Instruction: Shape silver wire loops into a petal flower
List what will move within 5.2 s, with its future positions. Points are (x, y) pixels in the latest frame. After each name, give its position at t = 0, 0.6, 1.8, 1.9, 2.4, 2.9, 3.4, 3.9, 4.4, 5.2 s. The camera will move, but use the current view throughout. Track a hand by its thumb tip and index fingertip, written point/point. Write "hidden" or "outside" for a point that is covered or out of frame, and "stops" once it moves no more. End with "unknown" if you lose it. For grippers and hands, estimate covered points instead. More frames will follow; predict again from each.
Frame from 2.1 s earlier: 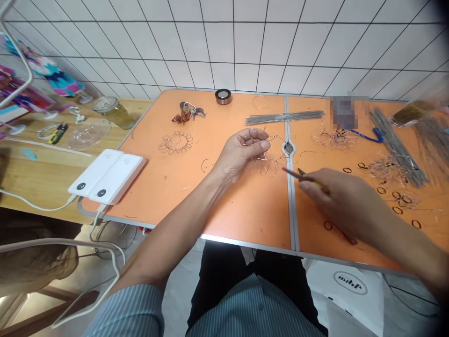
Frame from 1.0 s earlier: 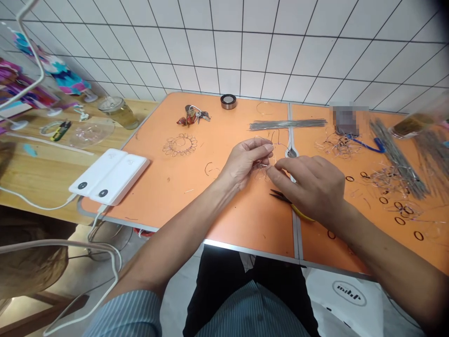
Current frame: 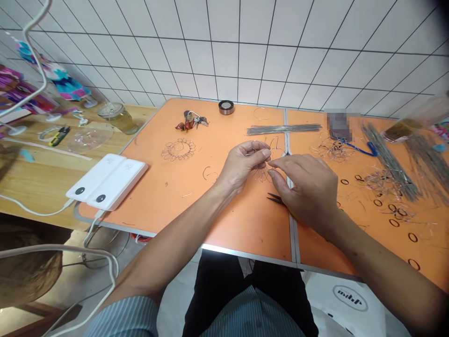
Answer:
yellow-handled pliers: (282, 201) (290, 204) (310, 177) (311, 177) (313, 177) (317, 178) (318, 179) (321, 178) (323, 177) (316, 175)
left hand: (281, 149)/(266, 152) (280, 146)/(262, 148) (286, 156)/(269, 155) (287, 156)/(270, 155) (287, 165)/(272, 158) (287, 165)/(272, 157) (290, 166)/(274, 158) (290, 167)/(273, 159) (290, 169)/(274, 157) (293, 176)/(275, 159)
right hand: (276, 165)/(269, 167) (293, 212)/(302, 208) (301, 168)/(318, 194) (301, 168)/(319, 194) (297, 169)/(325, 195) (298, 169)/(323, 197) (298, 169)/(320, 197) (303, 169)/(336, 198) (301, 166)/(338, 196) (301, 165)/(329, 194)

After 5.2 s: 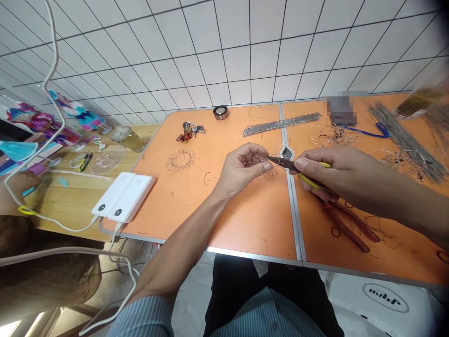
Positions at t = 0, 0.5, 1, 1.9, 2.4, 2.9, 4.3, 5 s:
yellow-handled pliers: (300, 170) (296, 173) (298, 173) (287, 201) (281, 203) stops
left hand: (282, 173)/(266, 157) (283, 168)/(267, 159) (284, 169)/(267, 159) (265, 150)/(250, 151) (265, 147)/(253, 153) (266, 146)/(253, 153) (268, 148)/(255, 154) (267, 147)/(252, 157)
right hand: (289, 161)/(320, 188) (281, 161)/(318, 189) (289, 163)/(317, 190) (294, 204)/(297, 208) (269, 164)/(271, 171) (264, 163)/(268, 171) (267, 163)/(276, 174) (266, 164)/(273, 174)

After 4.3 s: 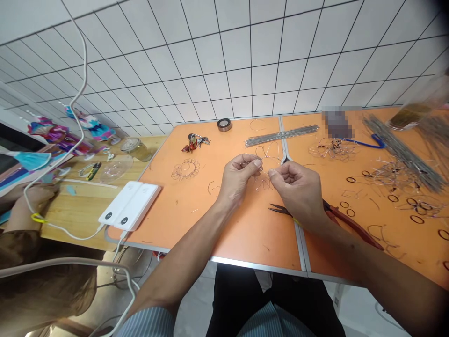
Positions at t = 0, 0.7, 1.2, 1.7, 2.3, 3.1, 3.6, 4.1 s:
yellow-handled pliers: (286, 211) (286, 211) (286, 211) (286, 211) (286, 211) (286, 211) (286, 211) (296, 214)
left hand: (269, 159)/(257, 164) (268, 158)/(254, 167) (270, 160)/(258, 165) (274, 163)/(264, 167) (273, 161)/(262, 167) (270, 160)/(259, 165) (260, 155)/(248, 161) (262, 156)/(251, 161)
right hand: (268, 173)/(277, 183) (268, 174)/(275, 184) (267, 170)/(263, 164) (264, 168)/(263, 167) (263, 168)/(266, 168) (260, 168)/(262, 166) (296, 207)/(290, 198) (300, 220)/(306, 217)

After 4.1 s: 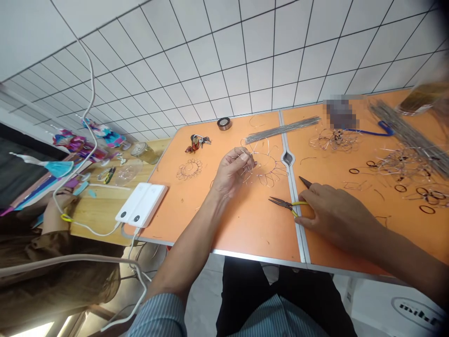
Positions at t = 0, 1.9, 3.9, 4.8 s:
silver wire petal flower: (265, 166) (258, 182) stops
yellow-handled pliers: (293, 207) (261, 172) (245, 184) hidden
left hand: (254, 152)/(247, 157) (263, 167)/(254, 171) stops
right hand: (301, 214)/(308, 210) (308, 166)/(315, 176) (280, 177)/(292, 185) unknown

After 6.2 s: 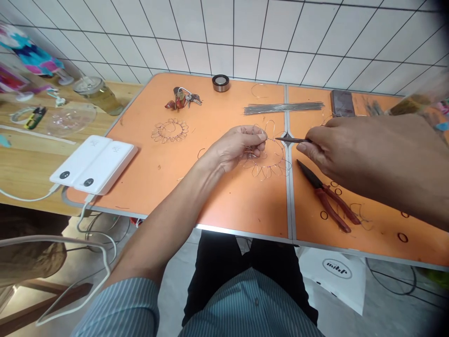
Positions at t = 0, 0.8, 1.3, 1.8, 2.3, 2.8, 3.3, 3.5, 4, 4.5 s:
silver wire petal flower: (267, 155) (264, 155) (261, 148) (273, 138) (280, 139) (276, 140) (272, 141) stops
yellow-handled pliers: (298, 140) (298, 143) (270, 174) (274, 163) (280, 163) (277, 164) (268, 175) (297, 165) (288, 153) (286, 157)
left hand: (273, 137)/(261, 140) (271, 136)/(262, 139) (273, 126)/(258, 132) (269, 126)/(260, 133) (281, 127)/(265, 130) (279, 124)/(260, 130) (271, 122)/(257, 127) (271, 122)/(256, 127) (278, 128)/(259, 132) (281, 129)/(263, 133)
right hand: (304, 146)/(334, 159) (293, 146)/(322, 163) (266, 163)/(259, 181) (275, 146)/(263, 169) (280, 144)/(267, 168) (274, 145)/(266, 168) (258, 169)/(255, 188) (278, 164)/(272, 169) (267, 145)/(268, 158) (268, 151)/(271, 164)

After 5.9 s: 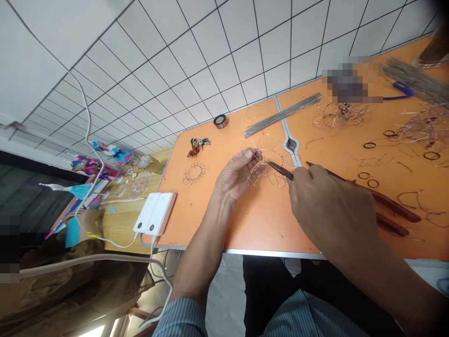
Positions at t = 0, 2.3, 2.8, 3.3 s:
yellow-handled pliers: (288, 175) (284, 161) (283, 161) hidden
left hand: (255, 148)/(251, 153) (264, 153)/(261, 160) stops
right hand: (301, 183)/(300, 192) (318, 161)/(309, 180) (319, 161)/(309, 179) unknown

